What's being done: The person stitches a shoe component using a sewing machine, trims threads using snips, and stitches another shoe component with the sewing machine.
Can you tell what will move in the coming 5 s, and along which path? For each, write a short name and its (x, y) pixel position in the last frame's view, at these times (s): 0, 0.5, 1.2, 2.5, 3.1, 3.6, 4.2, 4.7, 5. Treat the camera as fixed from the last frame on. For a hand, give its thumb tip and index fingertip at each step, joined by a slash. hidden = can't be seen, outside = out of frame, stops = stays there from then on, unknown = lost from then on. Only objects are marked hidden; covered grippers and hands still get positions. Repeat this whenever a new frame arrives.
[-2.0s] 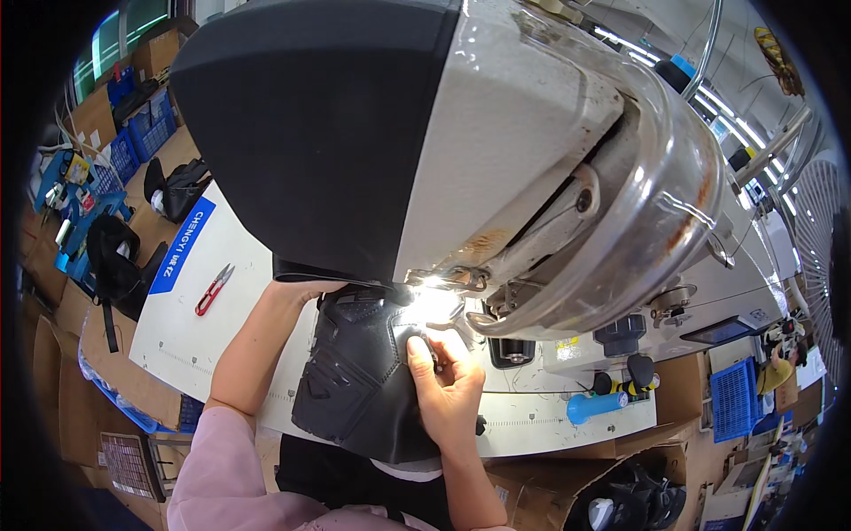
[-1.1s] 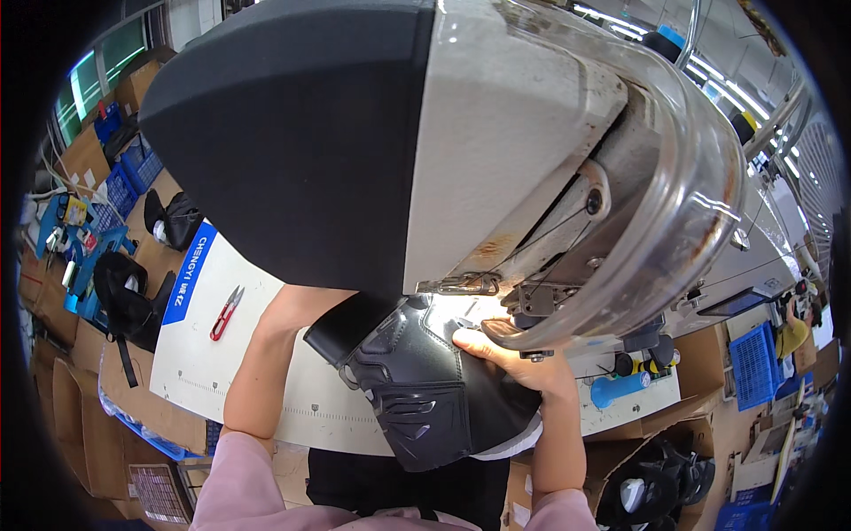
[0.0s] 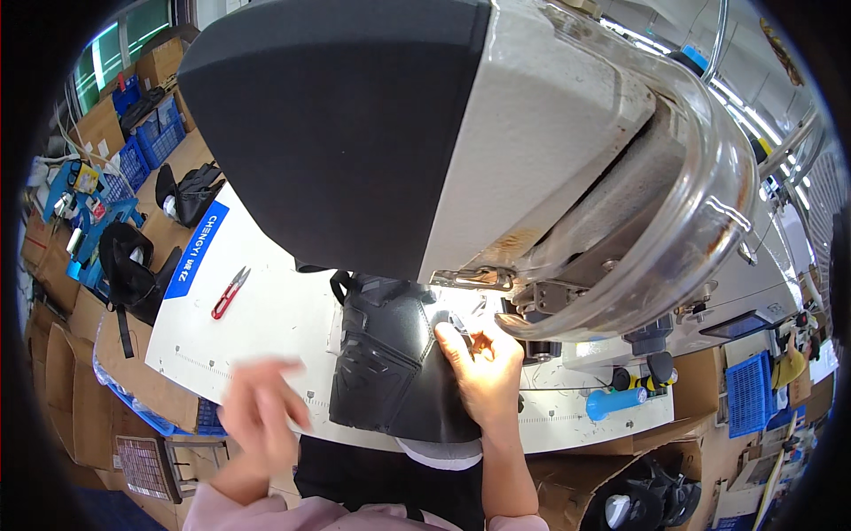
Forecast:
black leather shoe upper: (399, 365) (388, 357) (374, 352) (409, 356) (403, 354) (391, 351) (379, 344) (358, 340) (349, 336)
left hand: (263, 382)/(285, 365) (386, 414)/(339, 323) (363, 337)/(329, 271) (433, 400)/(406, 382) (409, 378)/(386, 354) (377, 329)/(363, 301) (367, 292)/(349, 239) (371, 277)/(378, 257) (355, 267)/(367, 258)
right hand: (442, 331)/(451, 337) (428, 335)/(437, 336) (418, 358)/(442, 328) (470, 350)/(469, 330) (453, 343)/(457, 333) (435, 343)/(453, 315) (416, 347)/(451, 317) (408, 340)/(446, 313) (405, 340)/(446, 313)

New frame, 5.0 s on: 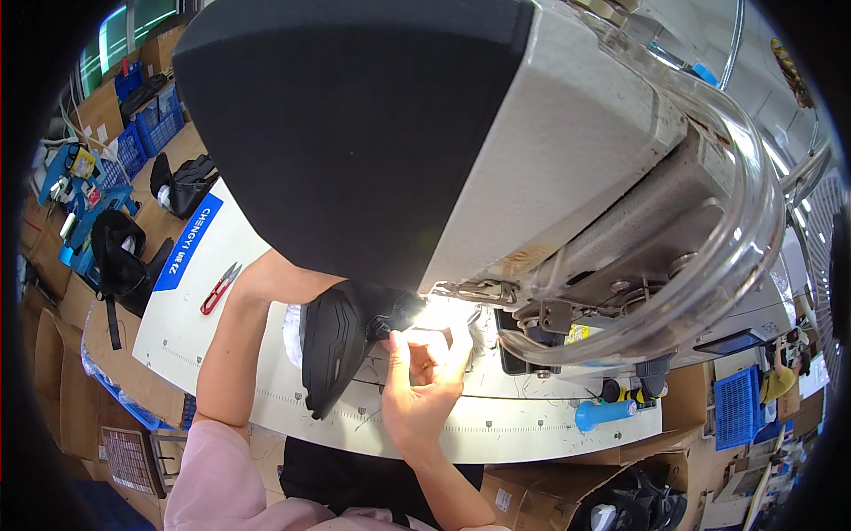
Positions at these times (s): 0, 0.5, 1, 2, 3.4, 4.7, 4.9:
black leather shoe upper: (339, 339) (364, 352) (374, 354) (379, 372) (382, 368) (377, 362) (378, 361)
left hand: (348, 268)/(360, 260) (365, 296)/(360, 259) (353, 320)/(346, 292) (404, 301)/(391, 263) (432, 336)/(390, 329) (387, 289)/(390, 274) (390, 288)/(394, 274)
right hand: (396, 345)/(439, 319) (418, 351)/(420, 339) (423, 355)/(425, 349) (423, 355)/(455, 330) (414, 395)/(408, 399) (418, 369)/(404, 390) (416, 365)/(402, 385)

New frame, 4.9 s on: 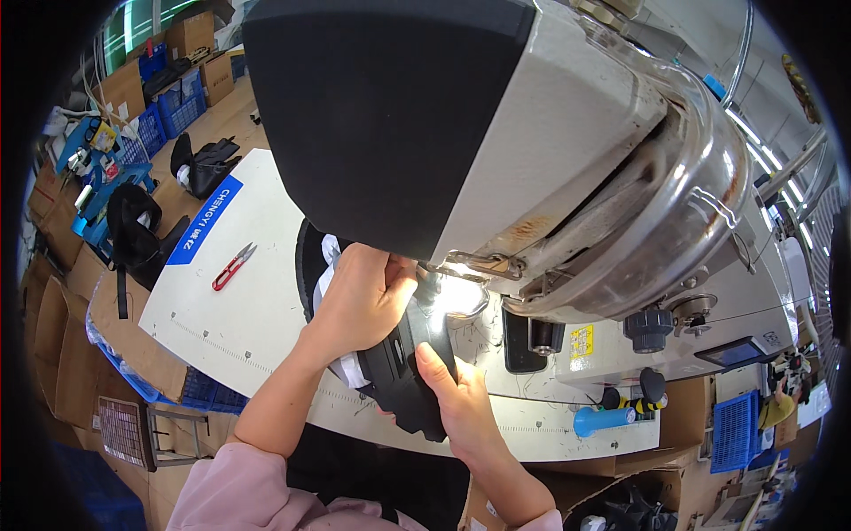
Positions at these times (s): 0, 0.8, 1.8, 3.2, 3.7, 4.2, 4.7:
black leather shoe upper: (386, 345) (386, 344) (387, 334) (287, 336) (325, 381) (368, 342) (368, 335)
left hand: (403, 275)/(408, 262) (418, 303)/(412, 268) (404, 297)/(405, 282) (201, 253)/(217, 240) (271, 356)/(301, 311) (368, 286)/(364, 293) (401, 257)/(407, 234)
right hand: (423, 352)/(407, 372) (430, 348)/(407, 365) (433, 337)/(404, 351) (320, 375)/(328, 341) (348, 392)/(372, 382) (416, 331)/(422, 330) (427, 322)/(431, 329)

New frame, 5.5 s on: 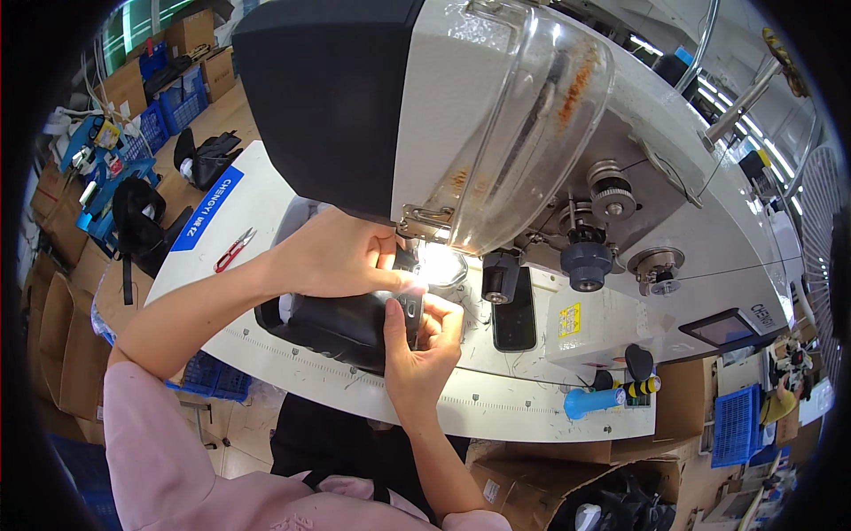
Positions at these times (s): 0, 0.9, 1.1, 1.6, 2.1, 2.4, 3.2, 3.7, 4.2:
black leather shoe upper: (343, 308) (348, 308) (347, 310) (343, 305) (347, 294) (345, 290) (379, 327) (386, 325) (380, 321)
left hand: (414, 285)/(380, 264) (409, 264)/(379, 283) (408, 267)/(373, 289) (407, 266)/(375, 281) (400, 265)/(390, 252) (408, 242)/(401, 225) (402, 296)/(366, 289) (404, 270)/(392, 273) (398, 255)/(399, 253)
right hand: (393, 306)/(415, 306) (406, 304)/(418, 300) (405, 311)/(423, 294) (400, 306)/(437, 289) (397, 294)/(448, 275) (396, 293)/(446, 274) (408, 334)/(447, 317) (415, 339)/(432, 311) (417, 330)/(435, 297)

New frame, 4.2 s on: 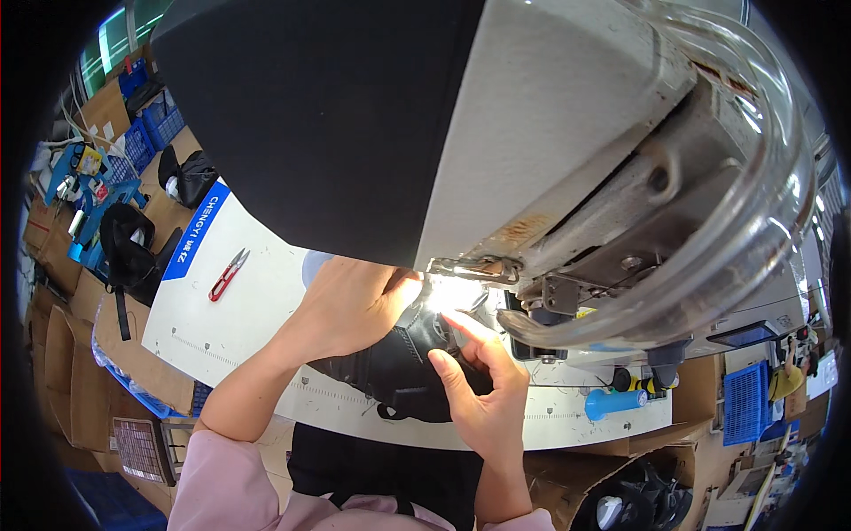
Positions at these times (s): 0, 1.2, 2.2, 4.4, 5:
black leather shoe upper: (396, 352) (399, 346) (404, 338) (393, 313) (382, 319)
left hand: (412, 280)/(412, 276) (410, 286)/(414, 271) (390, 316)/(385, 275) (393, 359)/(410, 314) (421, 362)/(424, 326)
right hand: (437, 357)/(454, 321) (465, 331)/(474, 309) (467, 324)/(477, 340) unknown

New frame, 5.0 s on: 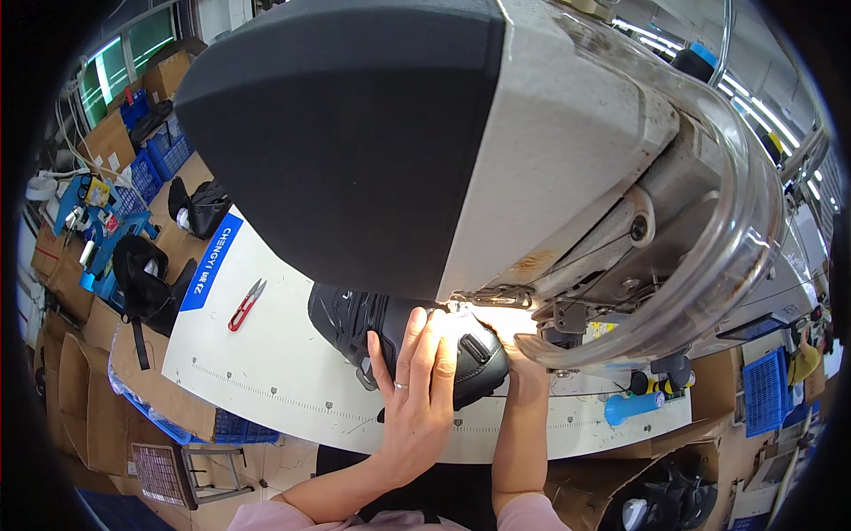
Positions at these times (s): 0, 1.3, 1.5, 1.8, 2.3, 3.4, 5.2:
black leather shoe upper: (399, 342) (412, 338) (414, 339) (408, 329) (404, 322) (409, 328) (406, 338)
left hand: (439, 381)/(439, 346) (407, 327)/(422, 310) (402, 329)/(427, 307) (383, 325)/(418, 300) (386, 320)/(414, 297) (380, 319)/(401, 294) (405, 326)/(421, 307)

